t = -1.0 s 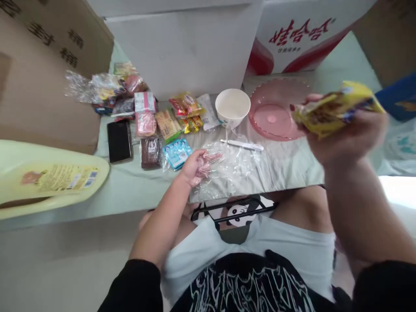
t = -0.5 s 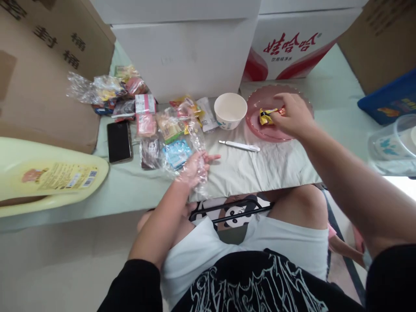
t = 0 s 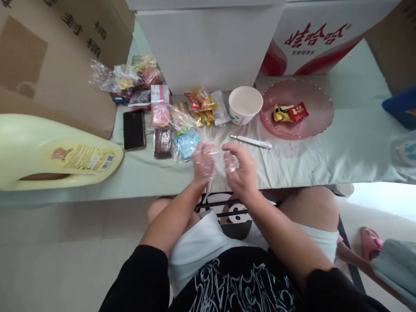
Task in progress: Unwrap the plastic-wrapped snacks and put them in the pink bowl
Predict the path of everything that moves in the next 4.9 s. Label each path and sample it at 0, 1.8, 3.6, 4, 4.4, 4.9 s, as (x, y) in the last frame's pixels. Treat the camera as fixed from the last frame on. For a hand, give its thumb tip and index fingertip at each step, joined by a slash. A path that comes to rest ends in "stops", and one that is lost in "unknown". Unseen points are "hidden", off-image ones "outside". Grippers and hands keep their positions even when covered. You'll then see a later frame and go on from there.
clear plastic wrap: (208, 152) (246, 153) (225, 158) (214, 169) (246, 139) (247, 136)
left hand: (211, 143)/(213, 148) (193, 137)/(212, 144) (209, 144)/(210, 129) (194, 140)/(209, 137) (234, 143)/(242, 142) (228, 132)/(234, 135)
right hand: (224, 156)/(223, 148) (304, 143)/(278, 153) (239, 150)/(243, 124) (223, 168)/(228, 170) (246, 140)/(251, 143) (254, 140)/(254, 140)

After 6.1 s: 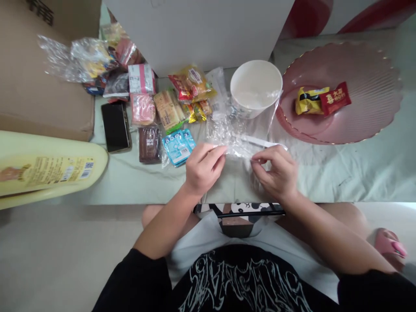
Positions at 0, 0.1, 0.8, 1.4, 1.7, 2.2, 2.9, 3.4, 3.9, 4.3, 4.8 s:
clear plastic wrap: (240, 137) (242, 138) (235, 161) (237, 150) (237, 151) (235, 151) (239, 166) (247, 157) (248, 154) (246, 155) (248, 161)
left hand: (219, 154)/(229, 150) (218, 155)/(225, 155) (229, 135)/(221, 130) (226, 146)/(229, 144) (230, 152)/(231, 143) (216, 139)/(227, 143) (238, 149)/(234, 134) (232, 144)/(240, 144) (243, 161)/(241, 153) (235, 150)/(237, 147) (229, 147)/(229, 159)
right hand: (256, 159)/(250, 159) (258, 161)/(256, 165) (244, 163)/(247, 160) (276, 145)/(273, 151) (252, 157)/(254, 160) (254, 158)/(255, 158) (247, 164)/(257, 170) (253, 155)/(260, 159) (251, 155)/(251, 162) (256, 155)/(250, 151) (271, 157)/(260, 166)

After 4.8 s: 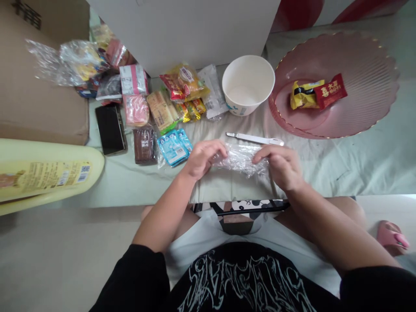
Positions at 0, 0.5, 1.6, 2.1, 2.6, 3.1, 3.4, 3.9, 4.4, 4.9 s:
clear plastic wrap: (242, 159) (246, 142) (257, 161) (249, 125) (242, 94) (246, 94) (246, 94) (246, 94) hidden hidden
white biscuit packets: (212, 90) (212, 90) (212, 90) (212, 90) (212, 90) (212, 90) (210, 75) (206, 67) (140, 62) (214, 147)
clear plastic wrap: (212, 90) (212, 90) (212, 90) (212, 90) (212, 90) (212, 90) (210, 75) (206, 67) (144, 60) (214, 147)
white utility knife: (255, 139) (255, 139) (255, 139) (255, 139) (255, 139) (255, 139) (255, 139) (251, 137) (248, 142) (256, 160)
left hand: (222, 146)/(223, 158) (216, 143)/(216, 141) (266, 166)/(248, 149) unknown
right hand: (263, 154)/(254, 164) (251, 150)/(258, 154) (272, 146)/(270, 150) (278, 142)/(280, 152) (275, 143)/(276, 152) (256, 152)/(261, 159) (259, 150)/(263, 156) (255, 150)/(251, 145) (257, 147)/(251, 142) (254, 164)/(250, 166)

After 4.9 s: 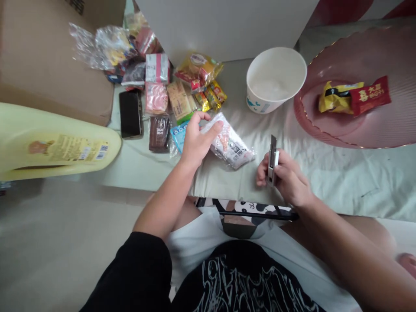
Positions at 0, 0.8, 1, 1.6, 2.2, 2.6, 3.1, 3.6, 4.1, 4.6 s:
white biscuit packets: (229, 142) (236, 125) (237, 122) (233, 124) (239, 125) (236, 128) (239, 126) (243, 124) (249, 125) (252, 125)
clear plastic wrap: (229, 142) (236, 125) (237, 122) (233, 124) (239, 125) (236, 128) (239, 126) (243, 124) (249, 125) (252, 125)
white utility knife: (273, 161) (268, 151) (267, 151) (262, 153) (263, 152) (262, 153) (261, 153) (267, 153) (272, 153) (272, 153)
left hand: (225, 122)/(213, 124) (238, 129)/(237, 127) (238, 128)/(222, 108) (220, 116)/(221, 113) (238, 131)/(231, 128) (234, 120)/(230, 122) (237, 125)/(234, 122) (237, 129)/(236, 133) (239, 128)/(236, 116) (244, 129)/(239, 132)
right hand: (269, 165)/(264, 167) (266, 156)/(256, 152) (264, 156)/(253, 151) (261, 156)/(249, 152) (261, 156)/(248, 150) (260, 156)/(248, 150) (260, 156)/(248, 150) (265, 153)/(249, 151) stops

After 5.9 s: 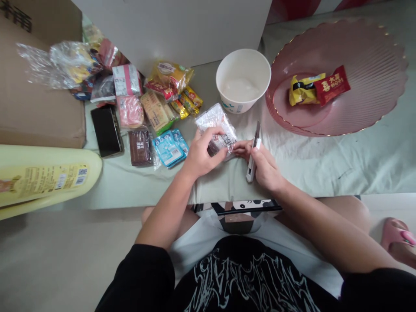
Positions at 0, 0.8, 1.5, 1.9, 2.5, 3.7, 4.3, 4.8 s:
white biscuit packets: (218, 130) (223, 129) (223, 128) (211, 120) (217, 128) (233, 162) (232, 159) (230, 159)
clear plastic wrap: (218, 130) (221, 129) (219, 129) (210, 123) (214, 130) (222, 163) (220, 161) (216, 152)
white utility knife: (254, 153) (241, 143) (232, 150) (232, 153) (257, 139) stops
left hand: (224, 148)/(225, 137) (229, 152)/(221, 150) (226, 152)/(214, 150) (216, 142)/(198, 141) (223, 142)/(211, 144) (153, 142)/(160, 153) (198, 151)/(187, 133) (174, 130)/(176, 130)
right hand: (251, 147)/(238, 153) (235, 141)/(234, 159) (226, 153)/(231, 165) (226, 156)/(233, 171) (262, 151)/(254, 132) (272, 156)/(266, 159) (256, 160)/(255, 162) (264, 150)/(261, 153)

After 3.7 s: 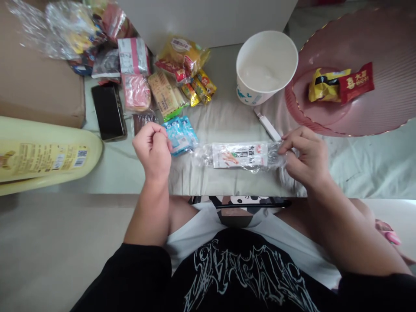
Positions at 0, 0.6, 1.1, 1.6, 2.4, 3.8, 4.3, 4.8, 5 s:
white biscuit packets: (240, 155) (240, 152) (238, 152) (236, 150) (236, 150) (233, 158) (238, 163) (387, 79) (353, 67)
clear plastic wrap: (233, 155) (230, 152) (229, 143) (244, 132) (244, 151) (227, 165) (238, 156) (238, 158) (238, 162)
left hand: (162, 126)/(167, 139) (208, 140)/(199, 120) (186, 114)/(187, 115) (209, 140)/(204, 132) (213, 182)/(211, 187) (204, 158)/(202, 165) (192, 147)/(195, 158) (194, 146)/(197, 156) (195, 146)/(197, 156)
right hand: (284, 151)/(278, 155) (270, 154)/(269, 156) (279, 144)/(275, 147) unknown

